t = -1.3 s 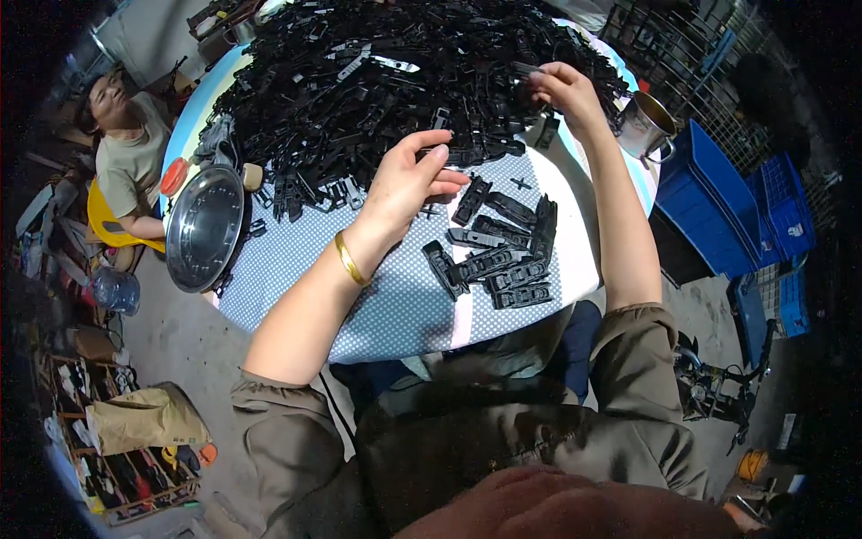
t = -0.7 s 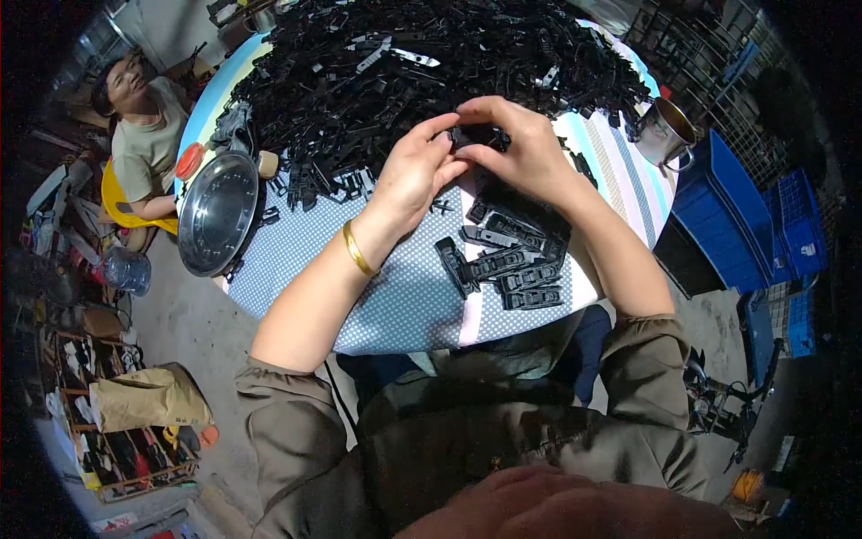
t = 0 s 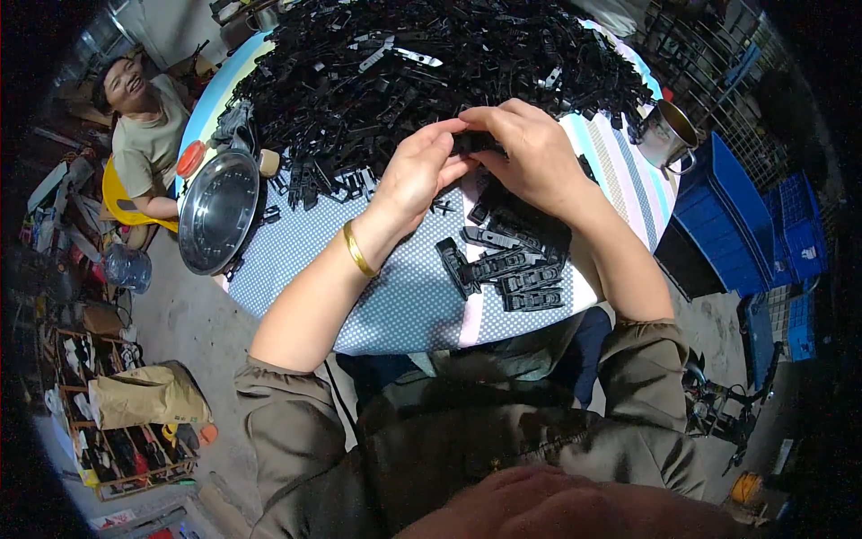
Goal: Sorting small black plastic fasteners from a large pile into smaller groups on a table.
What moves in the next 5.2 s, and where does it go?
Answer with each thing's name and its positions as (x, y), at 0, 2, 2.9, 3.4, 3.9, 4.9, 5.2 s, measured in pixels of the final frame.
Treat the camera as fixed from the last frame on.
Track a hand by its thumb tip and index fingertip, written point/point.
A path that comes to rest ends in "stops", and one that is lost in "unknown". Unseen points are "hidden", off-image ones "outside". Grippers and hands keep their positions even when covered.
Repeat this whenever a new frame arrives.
black plastic buckle fastener: hidden hidden (448, 145) (447, 148) (448, 147) (459, 126) (458, 131)
left hand: (447, 132)/(467, 126) (492, 168)/(474, 120) (461, 144)/(465, 130) (463, 150)/(468, 134) (463, 148)/(468, 135) (433, 126)/(442, 115) (434, 128)/(443, 117)
right hand: (485, 153)/(471, 118) (505, 107)/(505, 109) (451, 42)/(455, 23) (453, 30)/(465, 11) (471, 37)/(475, 19) (481, 120)/(481, 119) (483, 123)/(491, 123)

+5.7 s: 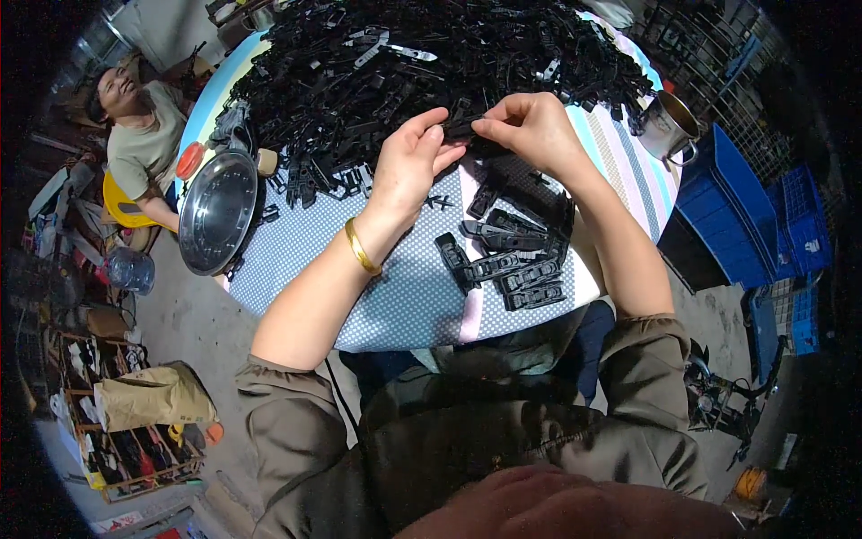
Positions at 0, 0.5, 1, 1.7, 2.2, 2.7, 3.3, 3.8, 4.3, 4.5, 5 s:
black plastic buckle fastener: (459, 131) (456, 130) (451, 128) (470, 138) (465, 140) (465, 135) (450, 118) (508, 203) (519, 223) stops
left hand: (436, 128)/(445, 115) (434, 126)/(443, 113) (450, 131)/(445, 111) (442, 131)/(459, 125) (448, 132)/(468, 121) (446, 123)/(468, 110) (447, 118)/(451, 95) (510, 202)/(519, 180) (455, 158)/(467, 130) (457, 174)/(464, 154) (424, 122)/(424, 109)
right hand: (479, 126)/(490, 126) (476, 128)/(489, 127) (494, 97)/(516, 106) (493, 91)/(487, 68) (467, 122)/(463, 99) (464, 120)/(462, 90) (471, 115)/(454, 91) (520, 77)/(506, 82) (500, 92)/(501, 82) (469, 130)/(457, 112) (472, 141)/(462, 122)

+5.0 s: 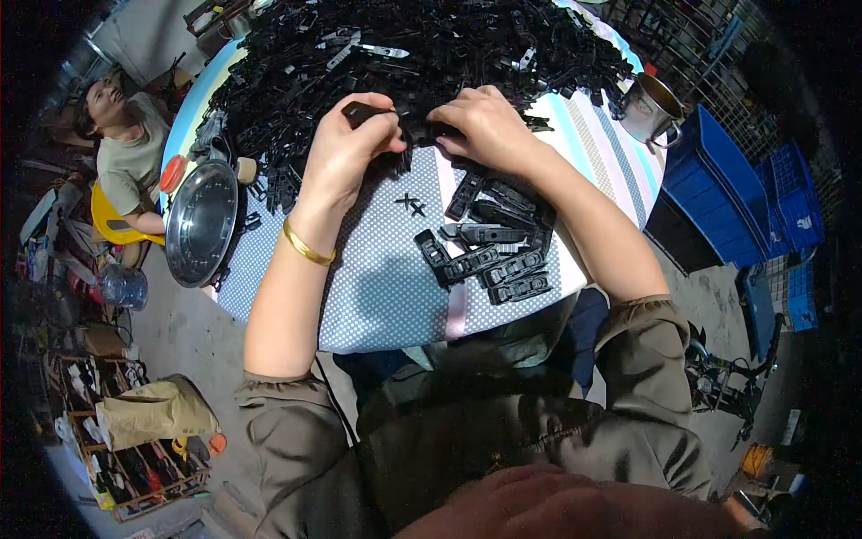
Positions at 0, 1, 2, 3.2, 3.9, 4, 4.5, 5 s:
black plastic buckle fastener: (366, 116) (417, 136) (443, 144) (445, 121) (444, 121) (444, 122) (433, 125) (484, 185)
left hand: (396, 120)/(395, 107) (416, 147)/(404, 99) (444, 149)/(440, 122) (419, 122)/(428, 108) (417, 124)/(429, 105) (419, 122)/(427, 104) (429, 122)/(429, 97) (481, 190)/(495, 170)
right hand: (448, 136)/(437, 117) (446, 136)/(437, 121) (525, 32)/(532, 18) (464, 118)/(470, 123) (470, 121)/(478, 118) (468, 121)/(478, 118) (462, 118)/(456, 108) (512, 77)/(510, 87)

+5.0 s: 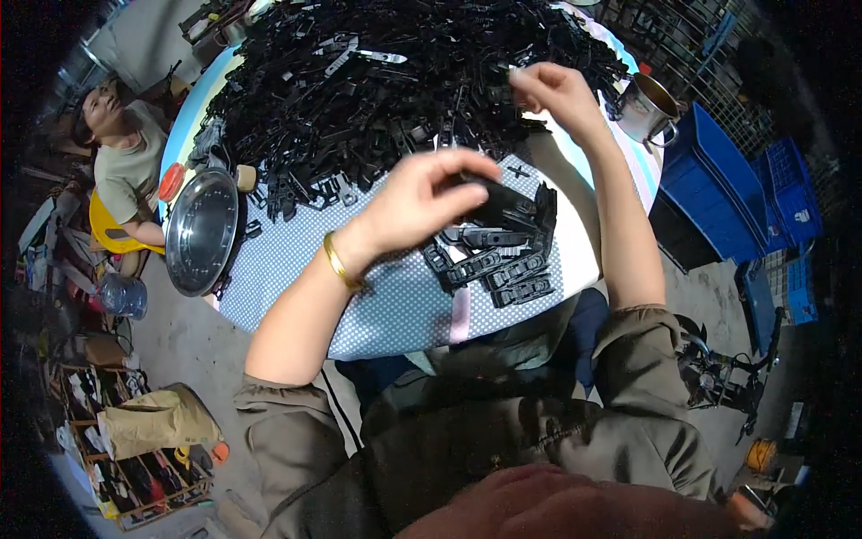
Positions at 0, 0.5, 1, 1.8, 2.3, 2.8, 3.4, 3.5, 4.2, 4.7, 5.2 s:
black plastic buckle fastener: (482, 189) (471, 217) (471, 217) (471, 217) (471, 217) (471, 217) hidden hidden hidden hidden hidden
black plastic buckle fastener: hidden (454, 137) (423, 132) (438, 139) (439, 140) (438, 140) (445, 145) (456, 150) (437, 137) (455, 136) (439, 130)
left hand: (480, 194)/(492, 174) (455, 161)/(453, 119) (428, 137)/(426, 119) (419, 133)/(435, 131) (416, 135)/(434, 132) (424, 138)/(430, 125) (432, 142)/(438, 127) (444, 147)/(450, 131) (407, 131)/(425, 125) (428, 136)/(434, 129) (436, 137)/(439, 105)
right hand: (506, 81)/(505, 90) (485, 130)/(484, 117) (444, 94)/(442, 78) (470, 109)/(458, 97) (474, 134)/(461, 129) (466, 143)/(453, 138) (532, 53)/(527, 50) (558, 49)/(559, 45) (467, 79)/(458, 57) (461, 144)/(446, 118) (475, 137)/(458, 120)

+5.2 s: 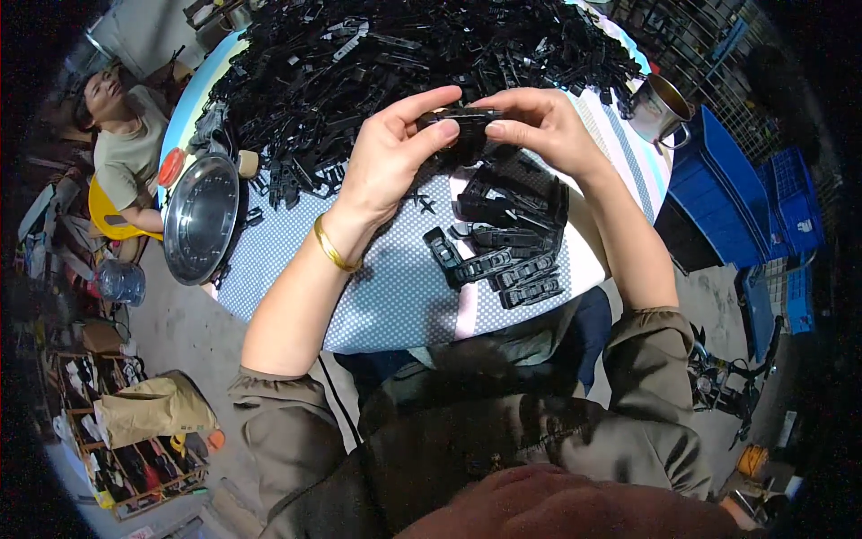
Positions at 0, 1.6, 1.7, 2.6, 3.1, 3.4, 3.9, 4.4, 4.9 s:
black plastic buckle fastener: (458, 120) (445, 217) stops
black plastic buckle fastener: hidden (439, 112) (437, 111) (452, 121) (441, 118) (464, 133) (459, 137) (446, 115) (444, 120)
small black plastic insert: hidden (487, 94) (475, 84) (460, 115) hidden hidden hidden hidden hidden
left hand: (454, 127)/(457, 94) (424, 112)/(425, 101) (421, 113)/(424, 102) (442, 131)/(435, 108) (445, 124)/(440, 97) (463, 138)/(461, 113) (466, 142)/(463, 118) (416, 114)/(431, 101) (437, 120)/(431, 102)
right hand: (493, 129)/(476, 110) (497, 93)/(497, 87) (493, 85)/(500, 89) (463, 100)/(480, 119) (473, 107)/(493, 108) (573, 44)/(574, 46) (557, 31)/(576, 20) (466, 105)/(465, 117) (463, 112)/(463, 123)

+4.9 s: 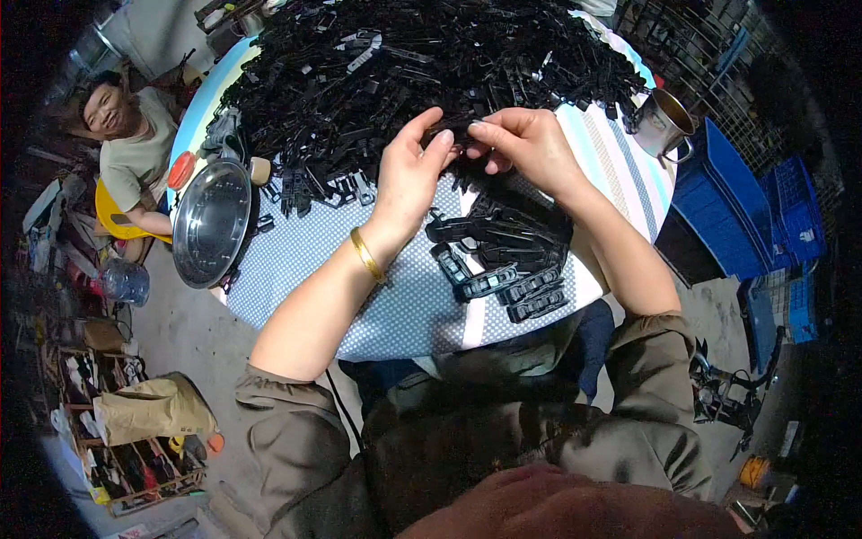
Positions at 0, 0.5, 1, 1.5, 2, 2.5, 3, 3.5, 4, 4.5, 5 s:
black plastic buckle fastener: (455, 133) (458, 127) (521, 228) hidden hidden hidden hidden hidden hidden hidden hidden
black plastic buckle fastener: hidden hidden hidden (463, 124) (426, 115) (445, 130) (461, 128) (461, 134) (477, 156) (471, 163) (467, 153)
left hand: (448, 134)/(442, 115) (457, 130)/(456, 102) (519, 239)/(532, 219) (453, 134)/(443, 117) (424, 108)/(433, 103) (436, 126)/(437, 120) (438, 128)/(449, 117) (453, 133)/(454, 115) (478, 155)/(474, 130) (480, 160)/(480, 140) (459, 144)/(458, 127)
right hand: (474, 127)/(473, 137) (485, 131)/(475, 116) (481, 166)/(464, 143) (485, 111)/(476, 104) (462, 143)/(464, 127) (496, 122)/(490, 96) (484, 126)/(490, 130) (477, 137)/(493, 138) (507, 55)/(517, 57) (500, 19)/(511, 9) (505, 39)/(516, 33)

